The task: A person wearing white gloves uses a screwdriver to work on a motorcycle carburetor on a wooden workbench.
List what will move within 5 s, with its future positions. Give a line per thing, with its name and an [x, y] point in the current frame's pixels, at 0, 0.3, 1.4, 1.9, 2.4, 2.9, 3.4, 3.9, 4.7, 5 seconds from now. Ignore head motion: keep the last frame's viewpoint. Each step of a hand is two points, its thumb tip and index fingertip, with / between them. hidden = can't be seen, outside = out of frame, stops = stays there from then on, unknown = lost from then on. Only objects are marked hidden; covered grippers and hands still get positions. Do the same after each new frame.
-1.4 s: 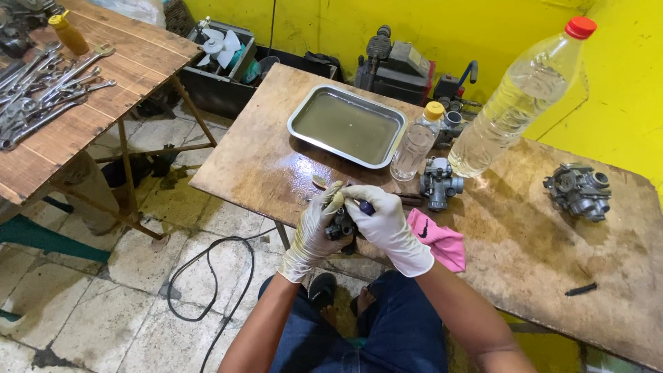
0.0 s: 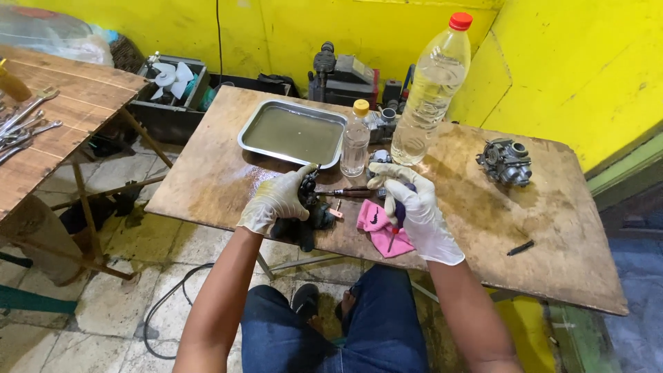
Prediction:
dark metal carburetor: [307, 194] [300, 192] [298, 189] [282, 194] stops
purple and red handled screwdriver: [397, 222] [372, 199] [364, 205] [387, 203] stops
left hand: [306, 219]/[315, 165] [294, 217]/[306, 164] [315, 191]/[304, 148] [330, 189]/[328, 193] [336, 203]/[328, 209] [339, 192]/[339, 185] [337, 194]/[337, 200] [347, 192]/[342, 186] [344, 192]/[343, 206] [350, 197]/[352, 202]
right hand: [385, 180]/[378, 169] [364, 202]/[355, 175] [340, 208]/[337, 165] [338, 206]/[323, 171] [335, 216]/[325, 171] [370, 220]/[341, 169] [352, 216]/[332, 164] [366, 200]/[345, 158] [393, 199]/[338, 174] [381, 203]/[340, 183]

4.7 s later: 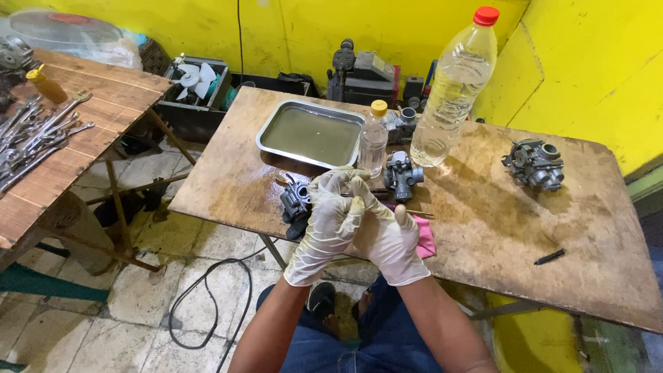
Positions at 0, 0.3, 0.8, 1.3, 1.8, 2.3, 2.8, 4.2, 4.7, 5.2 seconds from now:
left hand: [358, 196]/[357, 210] [365, 201]/[367, 206] [362, 190]/[360, 193] [367, 205]/[366, 190] [384, 235]/[362, 216] [374, 230]/[373, 225] [410, 297]/[406, 301] [381, 296]/[388, 272] [338, 255]/[333, 231] [326, 215]/[288, 180]
right hand: [409, 204]/[353, 177] [397, 208]/[355, 185] [402, 192]/[358, 173] [397, 190]/[353, 161] [412, 162]/[344, 138] [390, 135]/[358, 107] [356, 129]/[346, 94] [349, 175]/[343, 167] [331, 174]/[332, 178] [330, 177]/[328, 180]

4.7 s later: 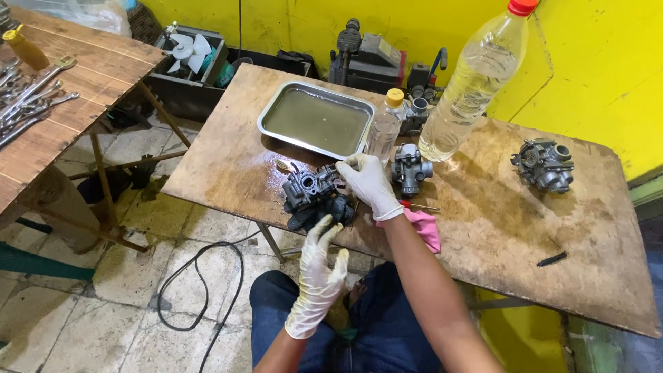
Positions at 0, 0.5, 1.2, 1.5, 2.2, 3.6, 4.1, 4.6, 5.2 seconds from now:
dark metal carburetor: [310, 186] [309, 189] [291, 200] [299, 199] [292, 200] [279, 204] stops
left hand: [344, 251]/[340, 226] [332, 208]/[294, 170] [312, 207]/[305, 179] [313, 209]/[310, 184] [306, 206]/[303, 185] [301, 207]/[284, 194] [300, 206]/[283, 193] [298, 206]/[282, 193] [302, 205]/[288, 191]
right hand: [338, 165]/[338, 169] [337, 167]/[334, 171] [312, 198]/[312, 198] [321, 198]/[321, 197] [314, 198]/[311, 194] [299, 202]/[294, 195] [296, 202]/[290, 197] [292, 202]/[286, 199] [292, 201]/[284, 196]

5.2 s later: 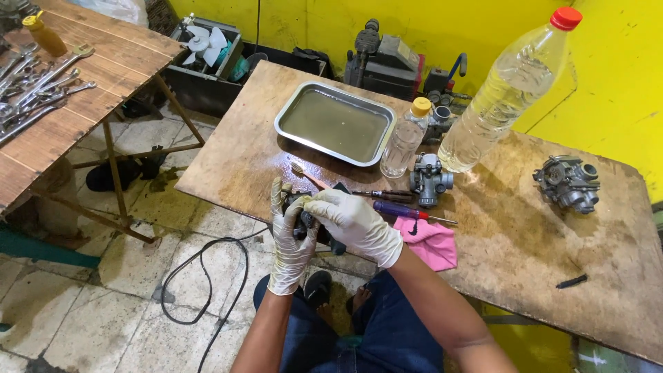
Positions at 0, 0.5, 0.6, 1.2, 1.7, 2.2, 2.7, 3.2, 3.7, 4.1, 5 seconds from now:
dark metal carburetor: [300, 216] [305, 213] [307, 214] [315, 213] [318, 213] [318, 213] [304, 209] stops
purple and red handled screwdriver: [421, 216] [421, 216] [421, 216] [421, 216] [421, 216] [421, 216] [421, 216] [421, 216] [384, 198] [355, 184] [330, 191]
left hand: [319, 212]/[307, 197] [325, 211]/[311, 196] [326, 212]/[314, 197] [330, 208]/[320, 187] [332, 210]/[320, 189] [339, 213]/[326, 187] [324, 205]/[309, 187] stops
right hand: [311, 209]/[304, 204] [321, 206]/[315, 200] [323, 207]/[314, 197] [332, 205]/[326, 203] [337, 207]/[331, 208] [334, 204]/[327, 204] [319, 199]/[316, 195] [340, 198]/[339, 190] [391, 208]/[387, 193] [391, 171]/[402, 151] [361, 184]/[376, 163]

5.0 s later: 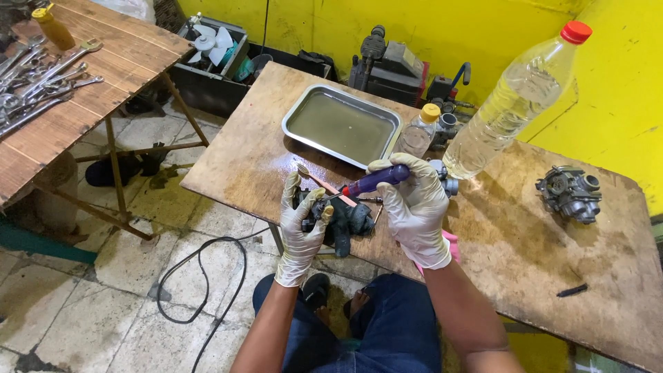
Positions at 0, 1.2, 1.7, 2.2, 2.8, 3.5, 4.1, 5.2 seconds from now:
dark metal carburetor: [311, 210] [317, 212] [318, 211] [320, 211] [318, 211] [319, 210] [322, 212] [336, 215]
purple and red handled screwdriver: [349, 191] [361, 208] [365, 210] [366, 209] [359, 210] [368, 209] [372, 215] [402, 235]
left hand: [331, 207]/[320, 188] [336, 208]/[328, 190] [338, 207]/[331, 191] [340, 209]/[332, 192] [337, 207]/[330, 190] [338, 207]/[331, 191] [340, 211]/[335, 193] [352, 222]/[355, 209]
right hand: [374, 185]/[390, 165] [381, 209]/[390, 184] [376, 215]/[379, 189] [381, 211]/[394, 187] [382, 216]/[388, 199] [384, 215]/[395, 197] [383, 228]/[396, 205] [409, 247]/[407, 233]

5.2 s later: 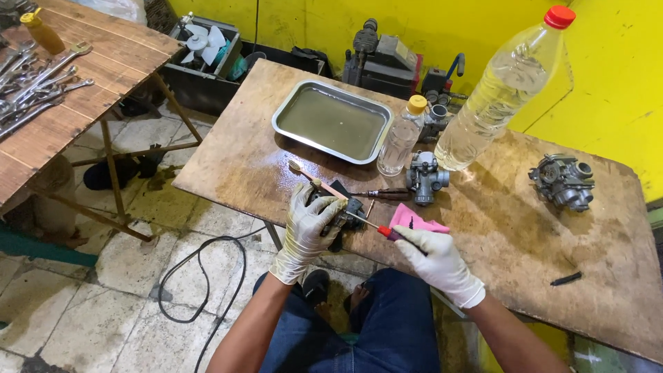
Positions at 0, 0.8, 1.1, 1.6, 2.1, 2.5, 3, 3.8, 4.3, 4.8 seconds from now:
left hand: [342, 219]/[344, 206] [342, 220]/[344, 208] [340, 217]/[343, 205] [338, 219]/[344, 205] [341, 217]/[343, 205] [342, 217]/[344, 205] [343, 217]/[345, 206] [351, 233]/[351, 203] [349, 225]/[356, 209] [355, 226]/[358, 217]
right hand: [399, 243]/[396, 229] [394, 256]/[393, 234] [410, 243]/[398, 233] [401, 251]/[402, 237] [398, 252]/[394, 237] [399, 252]/[396, 238] [400, 260]/[401, 244] [405, 252]/[404, 247] [410, 248]/[405, 247] [408, 269]/[407, 247]

